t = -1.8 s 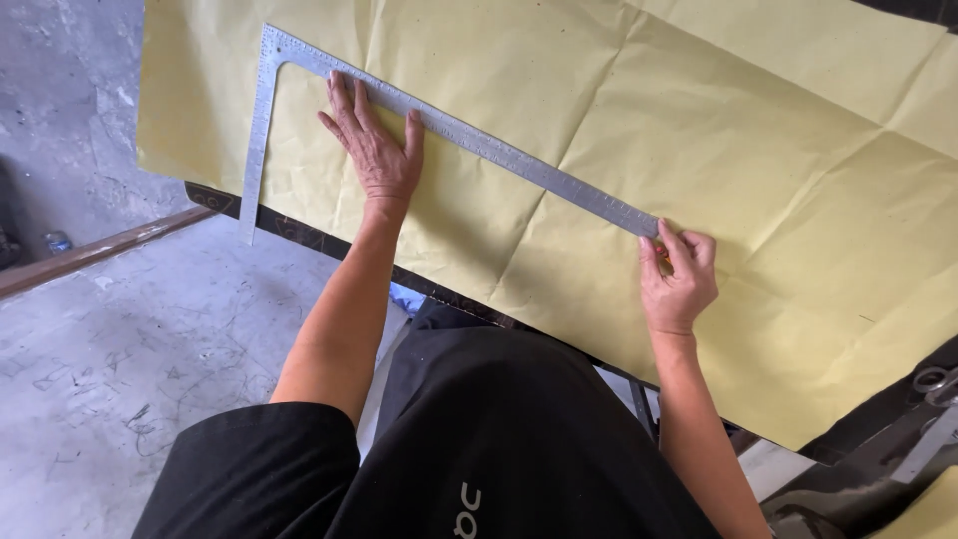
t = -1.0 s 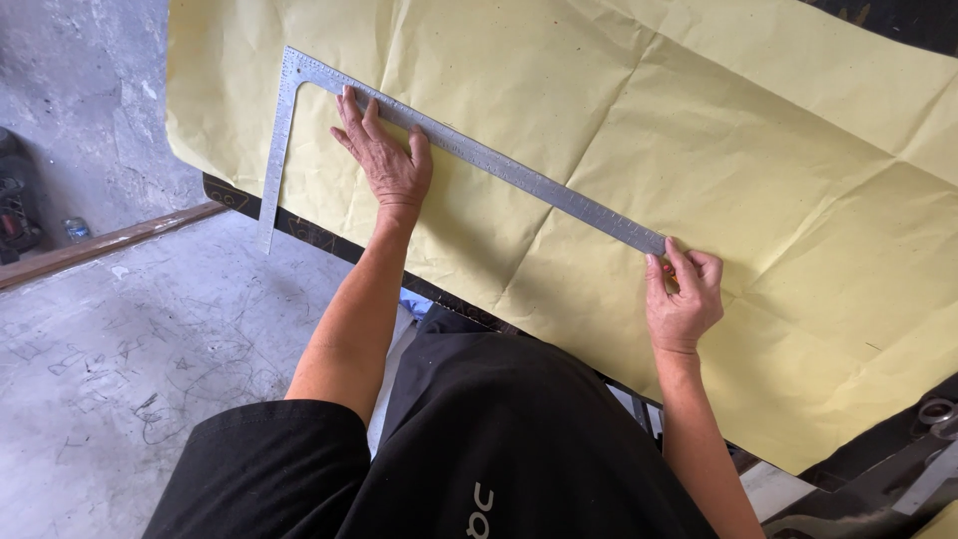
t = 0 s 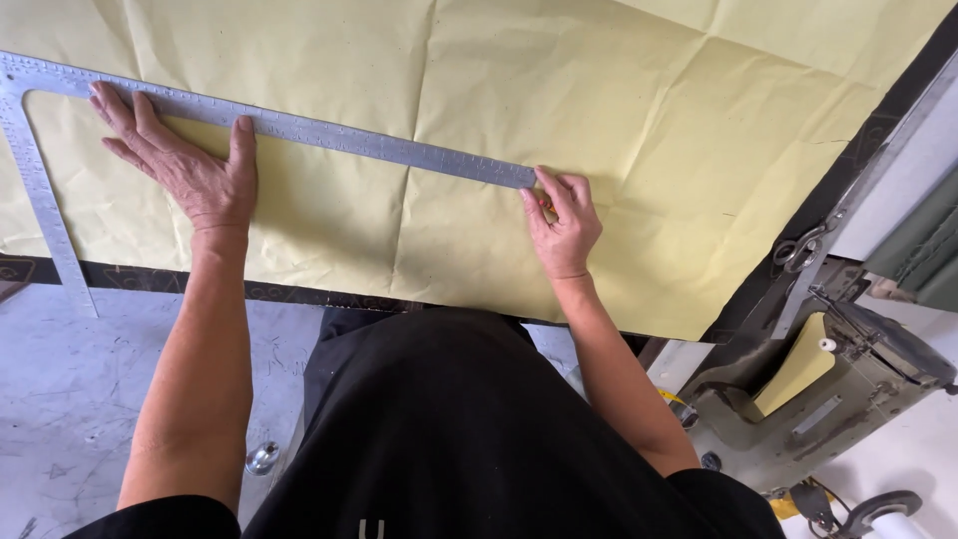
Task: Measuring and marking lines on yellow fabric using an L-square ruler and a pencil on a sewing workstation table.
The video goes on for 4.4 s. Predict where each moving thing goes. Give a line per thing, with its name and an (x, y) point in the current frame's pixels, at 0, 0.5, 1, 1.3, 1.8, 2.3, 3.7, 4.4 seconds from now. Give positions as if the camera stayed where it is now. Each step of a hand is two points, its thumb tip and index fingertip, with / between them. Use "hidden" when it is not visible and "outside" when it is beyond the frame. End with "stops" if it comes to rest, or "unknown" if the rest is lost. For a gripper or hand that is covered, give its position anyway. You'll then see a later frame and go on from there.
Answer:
metal L-square ruler: (269, 123) (268, 123) (288, 131) (289, 131) (282, 131) (169, 111) (523, 190) (609, 192)
orange pencil: (546, 205) (546, 205) (544, 208) (545, 205) (543, 190) (6, 22) (686, 265) (785, 244)
left hand: (246, 118)/(137, 83) (244, 119)/(131, 83) (249, 122)/(136, 92) (251, 123)/(138, 94) (267, 128)/(120, 89) (261, 124)/(124, 89) (520, 218)/(453, 172) (557, 184)/(493, 156)
right hand: (526, 188)/(538, 170) (525, 187)/(537, 171) (526, 189)/(536, 173) (527, 190)/(537, 174) (537, 184)/(532, 183) outside (669, 277)/(692, 266) (753, 247)/(792, 236)

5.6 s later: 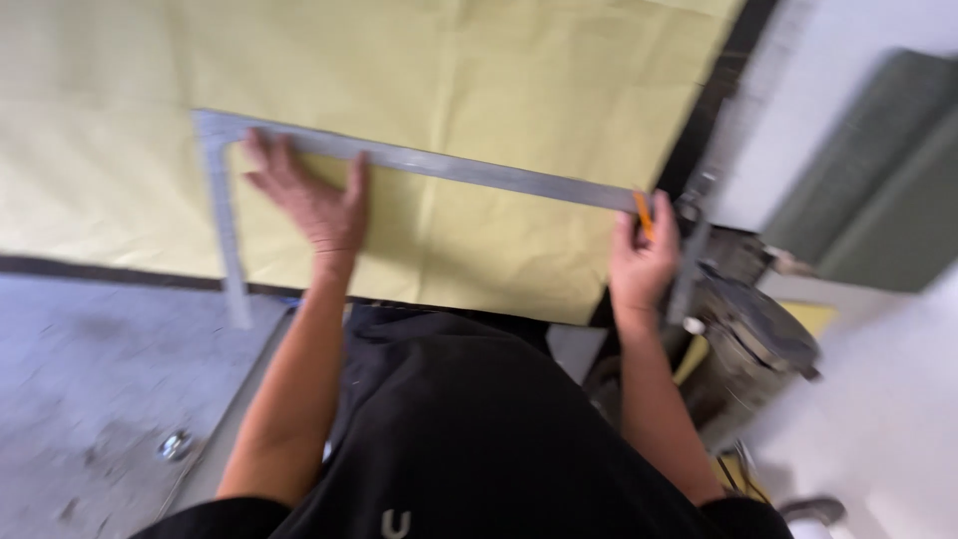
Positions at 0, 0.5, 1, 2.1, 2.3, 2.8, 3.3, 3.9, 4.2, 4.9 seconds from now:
metal L-square ruler: (419, 162) (422, 161) (414, 162) (430, 173) (431, 165) (402, 161) (416, 166) (414, 166) (403, 180) (494, 325)
orange pencil: (644, 214) (645, 213) (640, 215) (658, 211) (496, 147) (410, 147) (668, 191) (517, 187) (492, 192) hidden
left hand: (370, 153)/(284, 130) (364, 151)/(284, 128) (360, 154)/(273, 134) (377, 165)/(273, 138) (386, 160)/(275, 133) (380, 173)/(283, 142) (357, 166)/(280, 145) (226, 183)/(198, 182) (210, 182)/(184, 174) (477, 247)/(476, 210)
right hand: (623, 216)/(656, 199) (628, 211)/(661, 194) (626, 213)/(654, 197) (641, 216)/(654, 191) (504, 159)/(495, 139) (422, 147)/(423, 151) (674, 206)/(662, 184) (506, 213)/(522, 177) (480, 221)/(499, 200) (481, 391)/(475, 425)

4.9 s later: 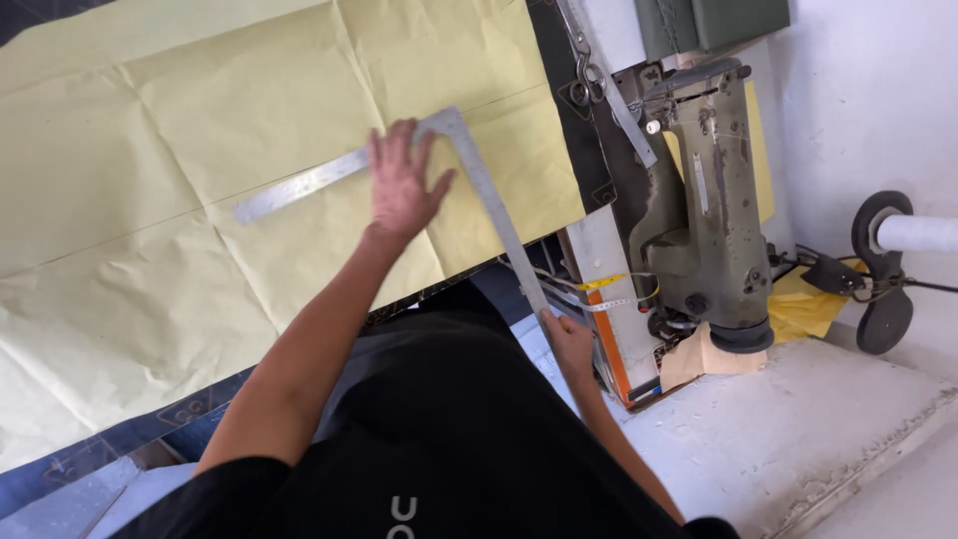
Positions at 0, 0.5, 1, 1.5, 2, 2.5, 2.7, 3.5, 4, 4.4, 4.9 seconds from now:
metal L-square ruler: (506, 232) (512, 226) (494, 222) (485, 227) (486, 227) (481, 222) (483, 221) (483, 230) (454, 185) (453, 162) (460, 165)
orange pencil: hidden hidden hidden hidden hidden (536, 207) (496, 160) (553, 320) (512, 306) (509, 276) (515, 269)
left hand: (451, 172)/(430, 136) (498, 182)/(465, 134) (484, 187)/(447, 139) (474, 189)/(437, 139) (473, 194)/(440, 142) (471, 197)/(435, 150) (473, 195)/(436, 148) (471, 190)/(434, 138) (465, 194)/(435, 149) (464, 185)/(441, 126) (474, 176)/(447, 117)
right hand: (540, 312)/(555, 344) (534, 292)/(535, 300) (510, 279)/(517, 300) (502, 283)/(507, 294) (501, 281)/(500, 288) (530, 216)/(531, 198) (494, 172)/(498, 153) (555, 323)/(552, 324) (495, 305)/(504, 313) (493, 274)/(506, 288) (501, 268)/(509, 283)

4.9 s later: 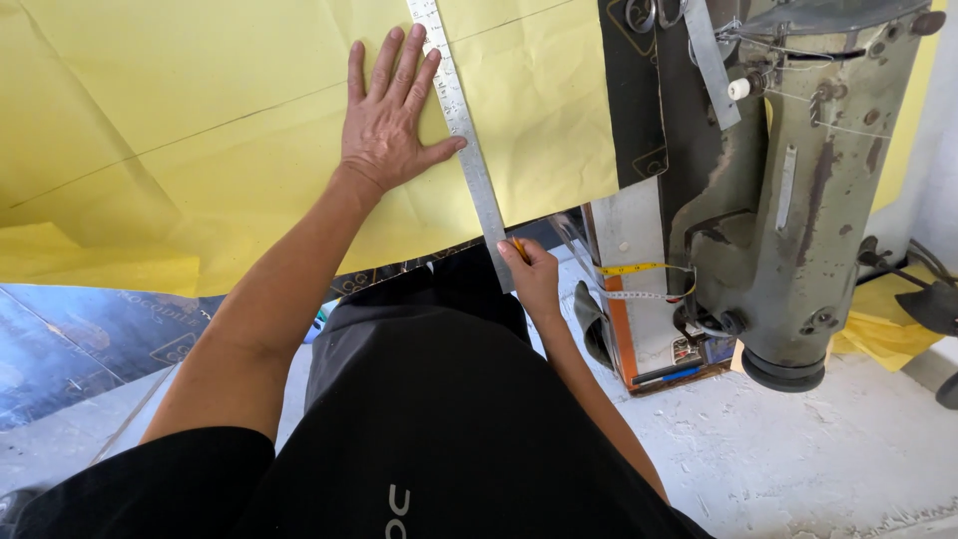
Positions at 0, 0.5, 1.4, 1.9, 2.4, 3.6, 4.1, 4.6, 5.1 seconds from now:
metal L-square ruler: (457, 117) (458, 112) (437, 73) (439, 79) (468, 62) outside outside (14, 143) outside
orange pencil: (519, 249) (556, 239) outside (523, 236) (531, 254) (556, 138) (586, 168) (304, 213) (130, 193)
large yellow pattern sheet: (180, 112) (180, 112) (180, 112) (180, 112) (152, 116) (157, 137) (183, 142) stops
left hand: (469, 140)/(438, 49) (473, 140)/(439, 49) (456, 138)/(428, 44) (451, 139)/(419, 48) outside (31, 300)/outside (110, 299)/(54, 311) (100, 312)/(66, 321) outside
right hand: (502, 246)/(509, 265) (558, 248)/(547, 229) outside (513, 246)/(525, 229) (507, 254)/(522, 260) (531, 133)/(567, 105) (559, 144)/(580, 132) (277, 230)/(277, 213) (151, 217)/(110, 190)

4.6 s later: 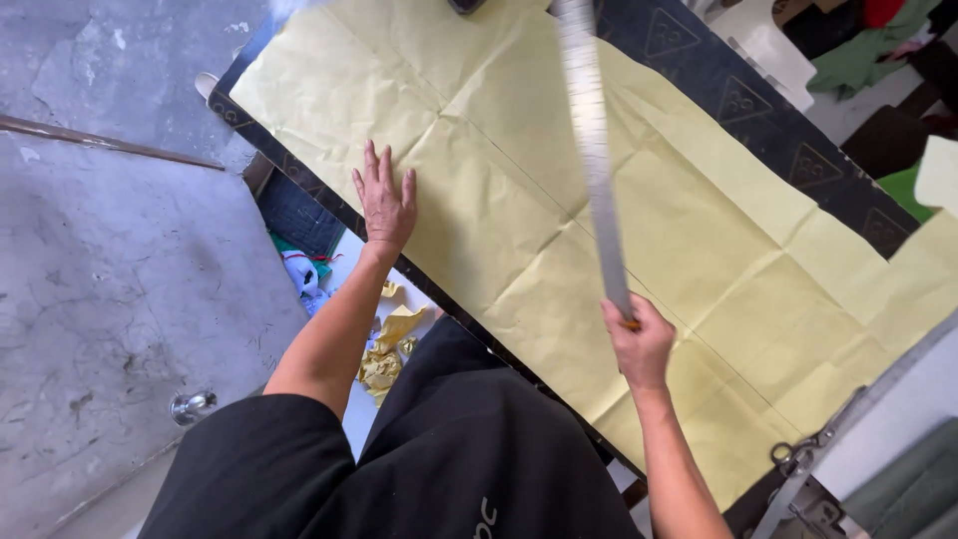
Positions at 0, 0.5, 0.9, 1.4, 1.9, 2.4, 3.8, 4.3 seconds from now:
metal L-square ruler: (593, 142) (440, 109) (441, 115) (439, 99) (442, 110) (443, 123) (442, 103) (486, 157)
orange pencil: (630, 323) (555, 193) (580, 220) (587, 223) (585, 226) (582, 233) (517, 133) (560, 251)
left hand: (412, 171)/(389, 146) (414, 71)/(373, 29) (412, 71)/(369, 20) (410, 72)/(364, 17) (406, 77)/(357, 21) (408, 75)/(363, 18) (416, 84)/(382, 29) (423, 89)/(423, 68)
right hand: (600, 306)/(613, 302) (538, 206)/(552, 181) (564, 219)/(578, 208) (574, 217)/(589, 207) (572, 218)/(587, 207) (570, 229)/(585, 219) (532, 139)/(525, 140) (548, 268)/(558, 267)

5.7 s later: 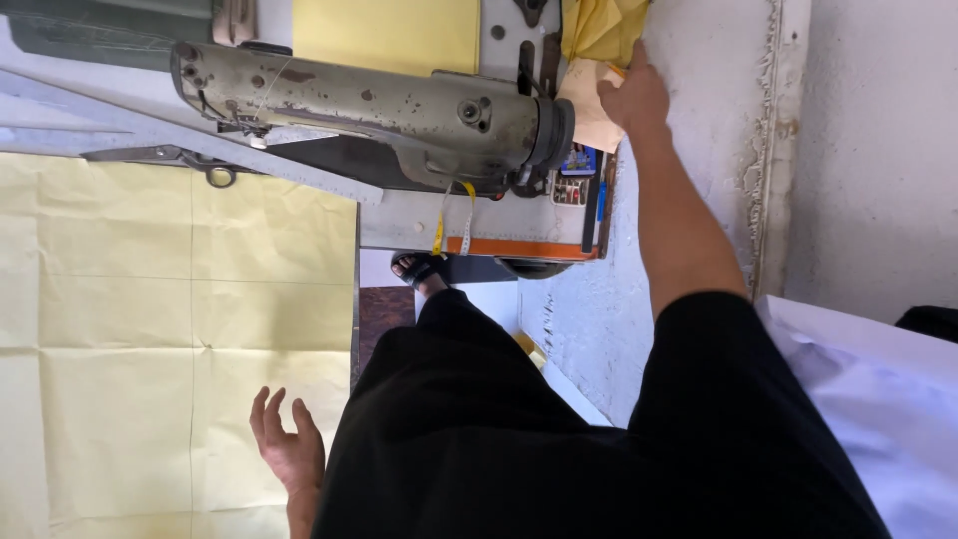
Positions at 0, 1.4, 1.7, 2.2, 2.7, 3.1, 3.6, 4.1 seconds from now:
orange pencil: hidden (647, 127) (323, 399) (276, 447) (261, 370) (231, 379) (241, 366) (187, 350)
pinkish handwritten note paper: (590, 105) (592, 139) (176, 424) (182, 536) outside outside outside outside
left hand: (294, 400)/(285, 391) (285, 445)/(275, 430) (227, 405)/(245, 350) (257, 481)/(230, 498) (227, 469)/(215, 473) (199, 475)/(187, 475) (179, 476)/(141, 468) (167, 488)/(126, 479)
right hand: (603, 82)/(635, 53) (614, 123)/(619, 132) (318, 395)/(321, 391) (273, 456)/(268, 450) (276, 384)/(257, 376) (244, 395)/(225, 378) (235, 373)/(233, 370) (182, 360)/(178, 360)

